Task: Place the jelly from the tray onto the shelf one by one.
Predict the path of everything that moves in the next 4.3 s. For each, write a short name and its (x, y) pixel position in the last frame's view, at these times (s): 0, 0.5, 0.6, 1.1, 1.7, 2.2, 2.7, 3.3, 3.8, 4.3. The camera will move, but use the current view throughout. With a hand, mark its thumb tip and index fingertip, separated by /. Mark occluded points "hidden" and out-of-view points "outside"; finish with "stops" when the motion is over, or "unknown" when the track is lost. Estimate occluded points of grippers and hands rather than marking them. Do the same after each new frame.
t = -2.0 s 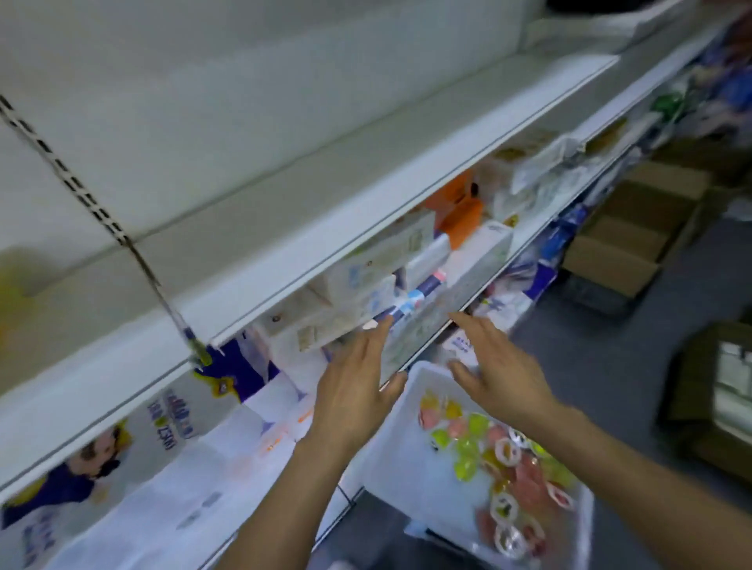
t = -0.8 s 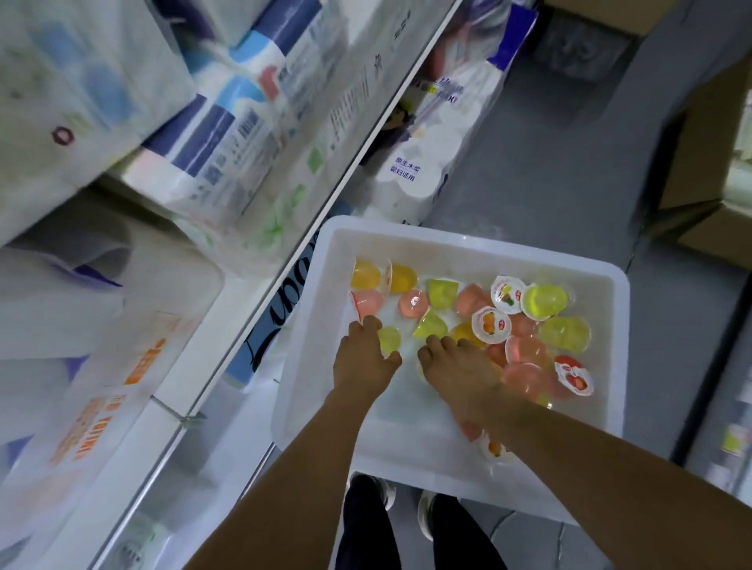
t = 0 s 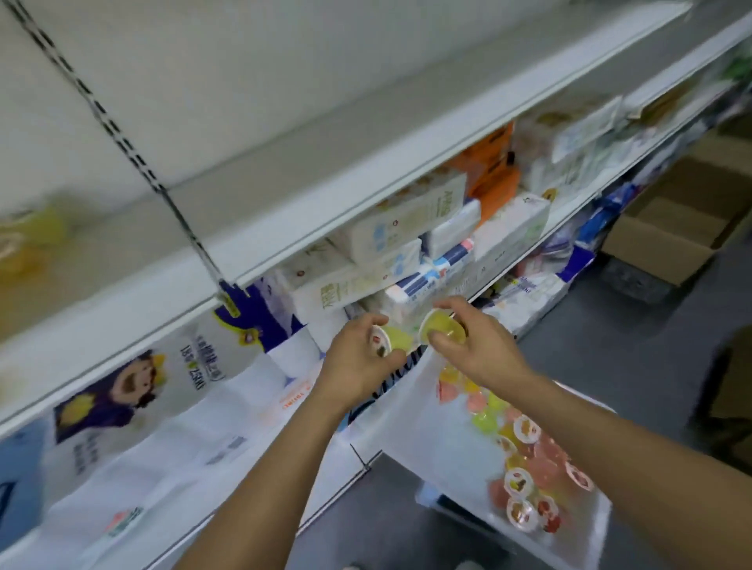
green jelly cup: (391, 341) (87, 344) outside outside outside outside stops
green jelly cup: (442, 328) (184, 273) (103, 275) (44, 272) (39, 271) stops
left hand: (404, 351)/(391, 318) (118, 348)/(74, 323) (17, 355)/outside outside outside outside outside (459, 390)/(443, 333) (525, 481)/(509, 456) (535, 497)/(522, 464)
right hand: (429, 331)/(431, 302) (157, 273)/(186, 252) (72, 286)/(108, 254) (23, 293)/(48, 242) outside outside (18, 338)/(8, 272) (524, 388)/(525, 350) (574, 524)/(559, 487) (550, 530)/(545, 503)

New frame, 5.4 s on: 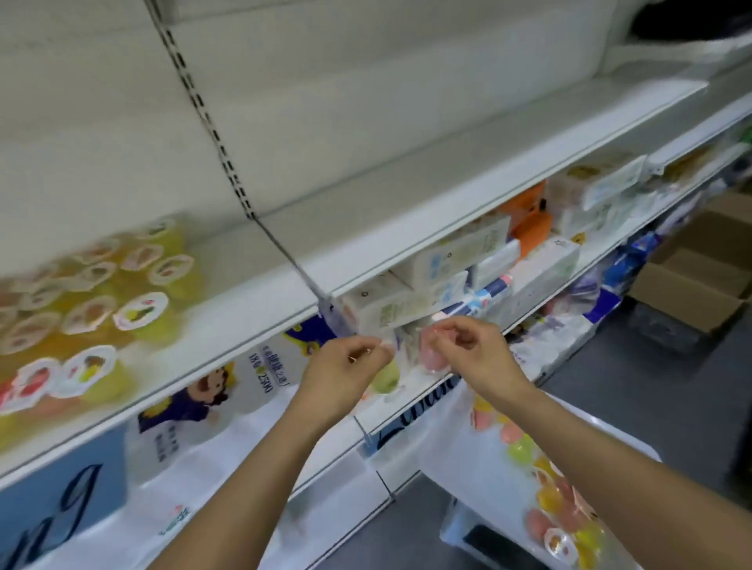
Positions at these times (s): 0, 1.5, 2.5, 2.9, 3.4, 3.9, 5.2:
green jelly cup: (383, 374) (196, 225) (197, 221) stops
pink jelly cup: (435, 349) (182, 327) stops
orange jelly cup: (560, 545) (560, 545) (560, 545) (560, 545) (560, 545) (560, 545) (518, 436)
pink jelly cup: (618, 508) (618, 508) (618, 508) (618, 508) (618, 508) (618, 508) (564, 431)
left hand: (391, 346)/(397, 351) (108, 202)/(110, 191) (169, 235)/(164, 221) (217, 252)/(207, 215) (462, 399)/(450, 346) (562, 507)/(544, 483) (538, 440)/(514, 415)
right hand: (430, 336)/(428, 338) (182, 246)/(188, 206) (203, 229)/(209, 194) (274, 267)/(285, 228) (545, 408)/(550, 370) (638, 540)/(628, 499) (566, 448)/(564, 412)

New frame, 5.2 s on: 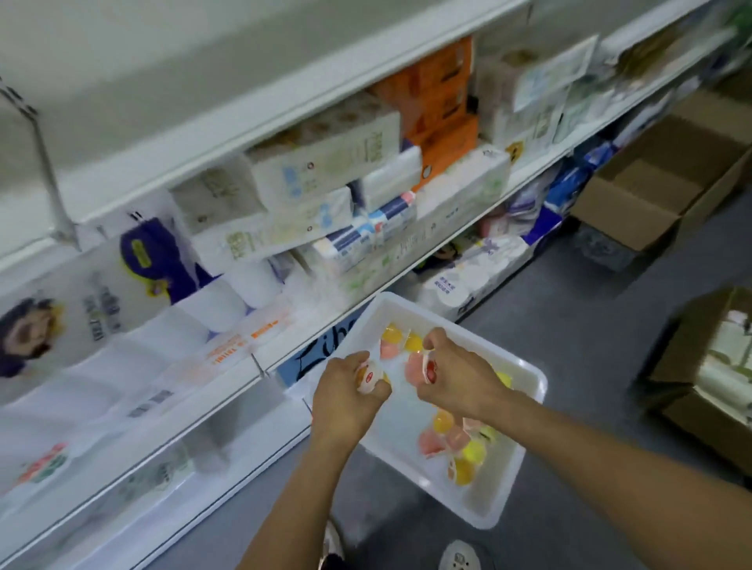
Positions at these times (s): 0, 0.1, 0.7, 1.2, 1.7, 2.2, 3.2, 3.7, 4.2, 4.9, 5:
orange jelly cup: (369, 377) (332, 356) outside outside outside outside outside stops
pink jelly cup: (421, 369) (390, 344) (16, 145) outside outside outside stops
pink jelly cup: (430, 443) (430, 443) (430, 443) (430, 443) (430, 443) (430, 443) (430, 443) (430, 443) (430, 443) (429, 438) (419, 426)
orange jelly cup: (461, 471) (461, 471) (461, 471) (461, 471) (461, 471) (461, 471) (461, 471) (461, 471) (461, 471) (452, 470) (451, 458)
left hand: (387, 381)/(371, 354) (351, 361)/(339, 336) outside outside outside outside outside (296, 305)/(291, 262) (438, 424)/(430, 394) (437, 445)/(424, 417) (432, 431)/(416, 406)
right hand: (419, 386)/(427, 349) (388, 362)/(397, 327) outside/(15, 123) outside outside outside outside (368, 299)/(364, 263) (485, 453)/(473, 422) (459, 506)/(461, 476) (446, 462)/(452, 442)

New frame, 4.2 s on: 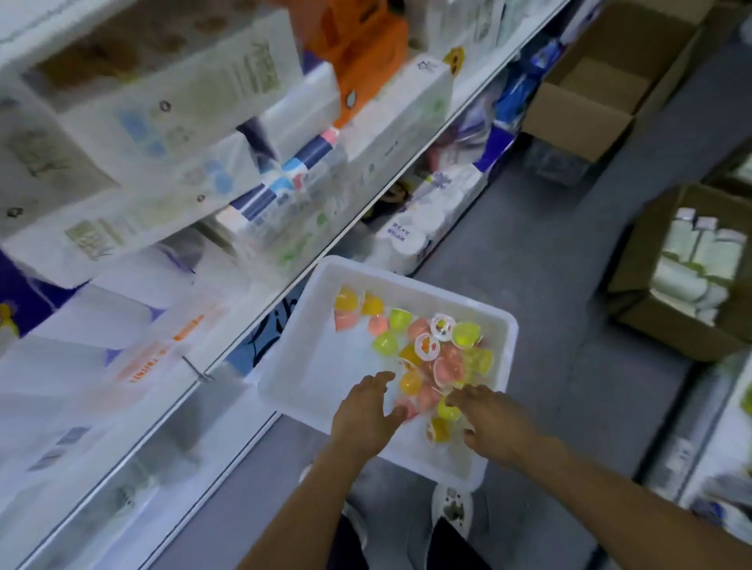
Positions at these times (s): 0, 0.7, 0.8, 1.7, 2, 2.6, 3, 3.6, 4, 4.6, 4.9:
pink jelly cup: (407, 407) (402, 405) (389, 399) outside hidden hidden hidden outside outside outside outside
orange jelly cup: (438, 430) (430, 436) (427, 426) outside outside outside stops
left hand: (406, 403)/(394, 369) (412, 413)/(394, 386) (404, 403)/(383, 378) outside unknown
right hand: (462, 423)/(445, 391) (443, 472)/(441, 441) (422, 434)/(427, 409) outside outside unknown

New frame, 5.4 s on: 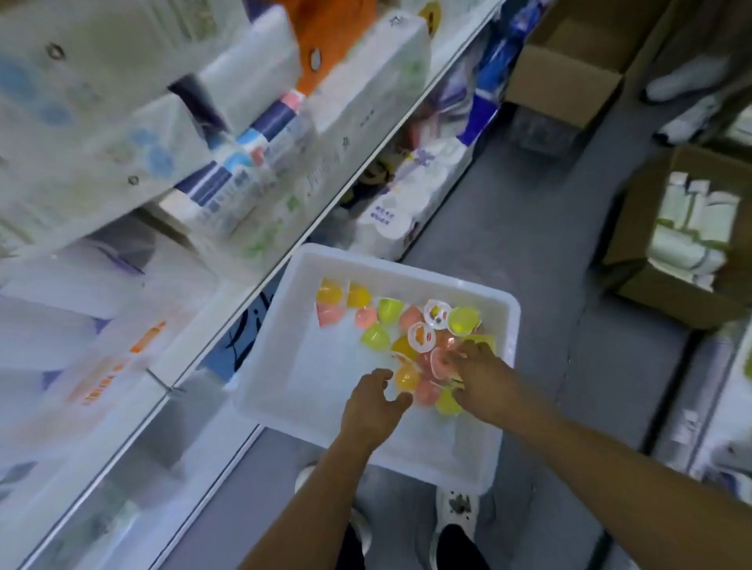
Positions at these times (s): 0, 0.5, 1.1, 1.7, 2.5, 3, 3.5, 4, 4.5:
orange jelly cup: (405, 378) (407, 378) (256, 349) hidden hidden hidden hidden hidden hidden
pink jelly cup: (443, 363) (403, 351) (320, 324) hidden outside outside outside stops
left hand: (412, 391)/(391, 369) (404, 383)/(406, 364) (275, 394)/(249, 319) unknown
right hand: (457, 386)/(444, 356) (449, 371)/(441, 364) (315, 303)/(300, 307) unknown

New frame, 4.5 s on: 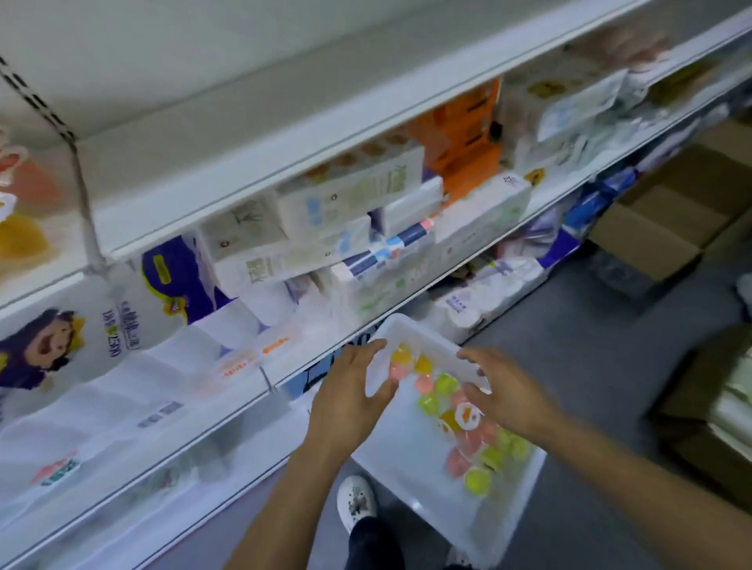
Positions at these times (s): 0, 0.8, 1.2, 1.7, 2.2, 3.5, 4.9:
green jelly cup: (430, 404) (433, 402) (413, 392) (343, 306) (72, 137) outside outside
orange jelly cup: (468, 416) (460, 407) (456, 402) (403, 303) (206, 141) (54, 97) (54, 97)
left hand: (395, 377)/(387, 337) (443, 394)/(414, 394) (424, 388)/(408, 384) (366, 308)/(345, 294) (145, 152)/(110, 131) outside (190, 175)/(171, 131)
right hand: (463, 383)/(457, 352) (478, 449)/(475, 424) (455, 413)/(452, 386) (391, 323)/(391, 293) (194, 158)/(188, 125) outside (274, 177)/(272, 126)

